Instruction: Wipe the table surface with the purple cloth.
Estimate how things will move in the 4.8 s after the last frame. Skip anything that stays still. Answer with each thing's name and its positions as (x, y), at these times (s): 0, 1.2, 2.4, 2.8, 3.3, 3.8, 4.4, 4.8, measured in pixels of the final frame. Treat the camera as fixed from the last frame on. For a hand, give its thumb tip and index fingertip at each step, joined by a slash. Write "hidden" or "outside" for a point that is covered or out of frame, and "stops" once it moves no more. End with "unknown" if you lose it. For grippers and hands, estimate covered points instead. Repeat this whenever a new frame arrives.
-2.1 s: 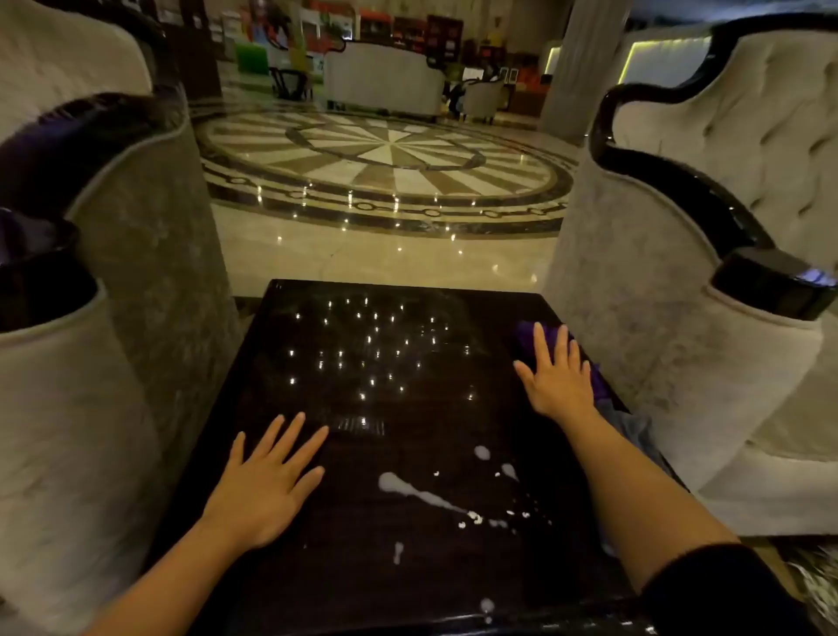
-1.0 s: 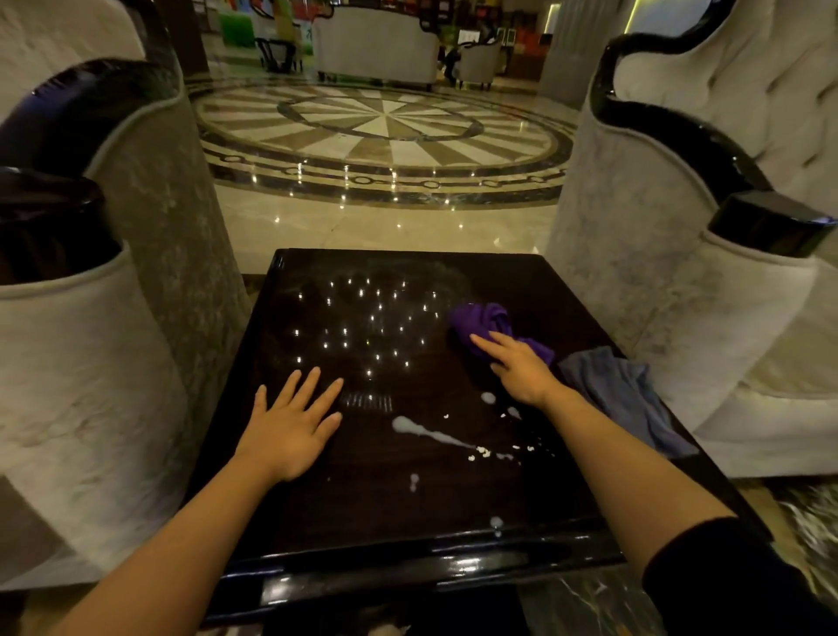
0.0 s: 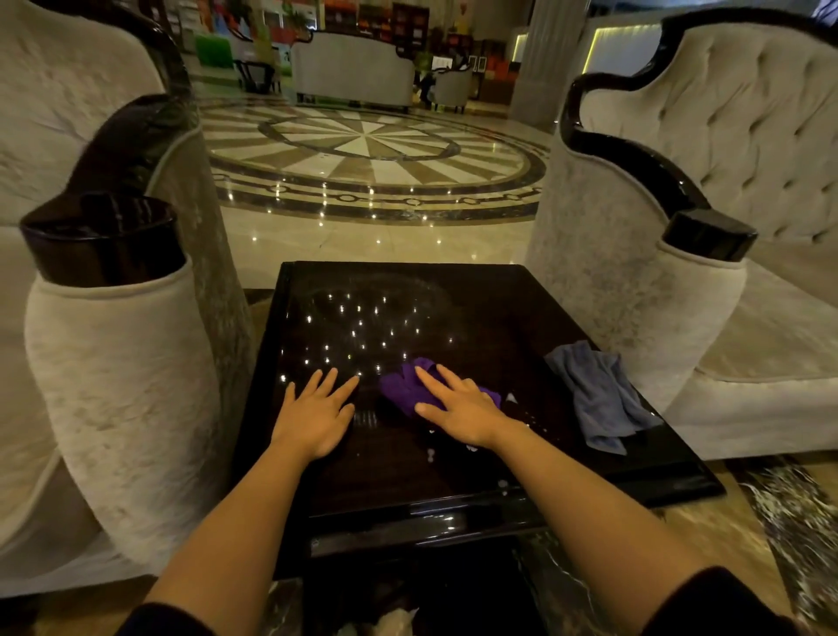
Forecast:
purple cloth: (429, 391) (440, 445) (448, 460) (389, 536) (457, 540) (459, 565) (481, 539) (492, 487)
left hand: (351, 400)/(353, 370) (342, 437)/(334, 399) (342, 438)/(334, 400) (342, 435)/(333, 397) (374, 529)/(390, 467) outside/(446, 607) outside/(471, 610) (418, 555)/(425, 480)
right hand: (413, 404)/(416, 366) (448, 442)/(436, 419) (451, 458)/(450, 431) (400, 519)/(393, 489) (464, 506)/(458, 478) (465, 516)/(458, 486) (487, 473)/(477, 450) (496, 443)/(490, 421)

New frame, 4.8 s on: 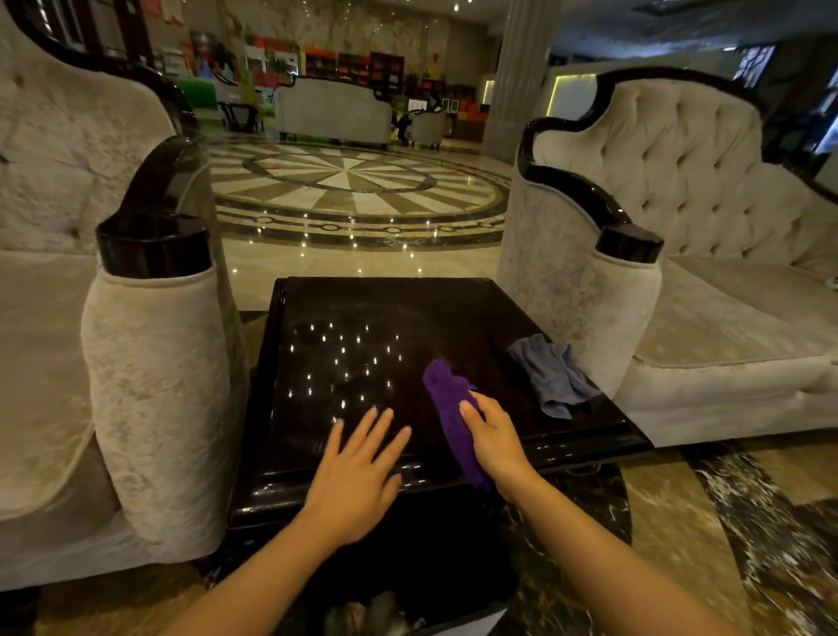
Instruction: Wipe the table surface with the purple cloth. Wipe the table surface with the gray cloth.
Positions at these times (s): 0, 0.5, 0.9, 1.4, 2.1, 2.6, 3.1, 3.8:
purple cloth: (453, 413) (493, 326) (497, 298) (495, 310) (505, 315) stops
gray cloth: (553, 372) (553, 372) (553, 372) (553, 372) (543, 376) (492, 397) (413, 456) (504, 360)
left hand: (402, 493)/(406, 435) (366, 376)/(361, 354) (367, 375)/(364, 352) (367, 375)/(364, 353) (364, 376)/(361, 353) (365, 376)/(362, 354) (362, 379)/(358, 357) (321, 417)/(317, 388)
right hand: (460, 399)/(457, 386) (500, 321)/(501, 316) (500, 303)/(506, 297) (499, 311)/(505, 303) (512, 366)/(530, 346) (476, 398)/(469, 370) (407, 459)/(385, 436) (498, 340)/(503, 323)

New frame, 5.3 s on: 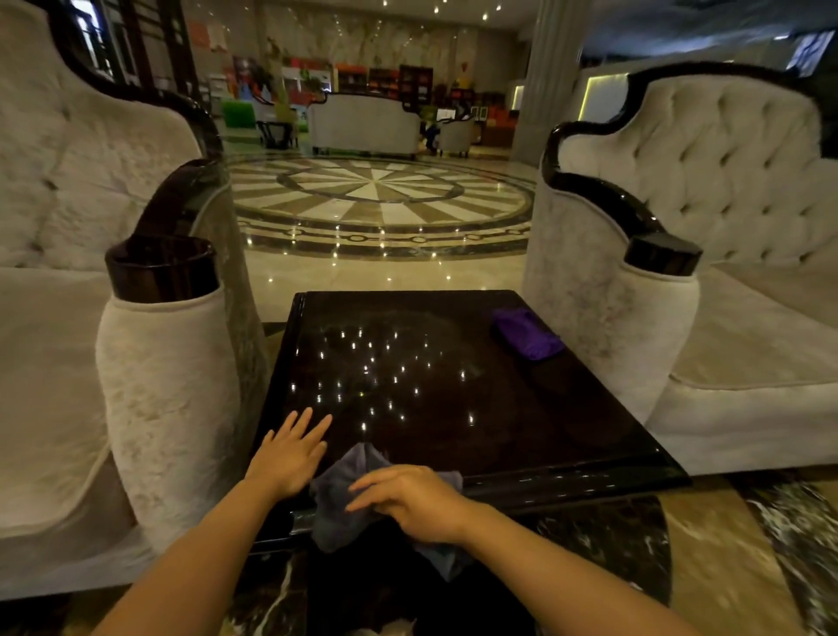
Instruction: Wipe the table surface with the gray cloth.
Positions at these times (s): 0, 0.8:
gray cloth: (380, 505) (568, 400)
left hand: (323, 441)/(326, 409) (342, 432)/(336, 396)
right hand: (373, 497)/(348, 496) (554, 391)/(555, 367)

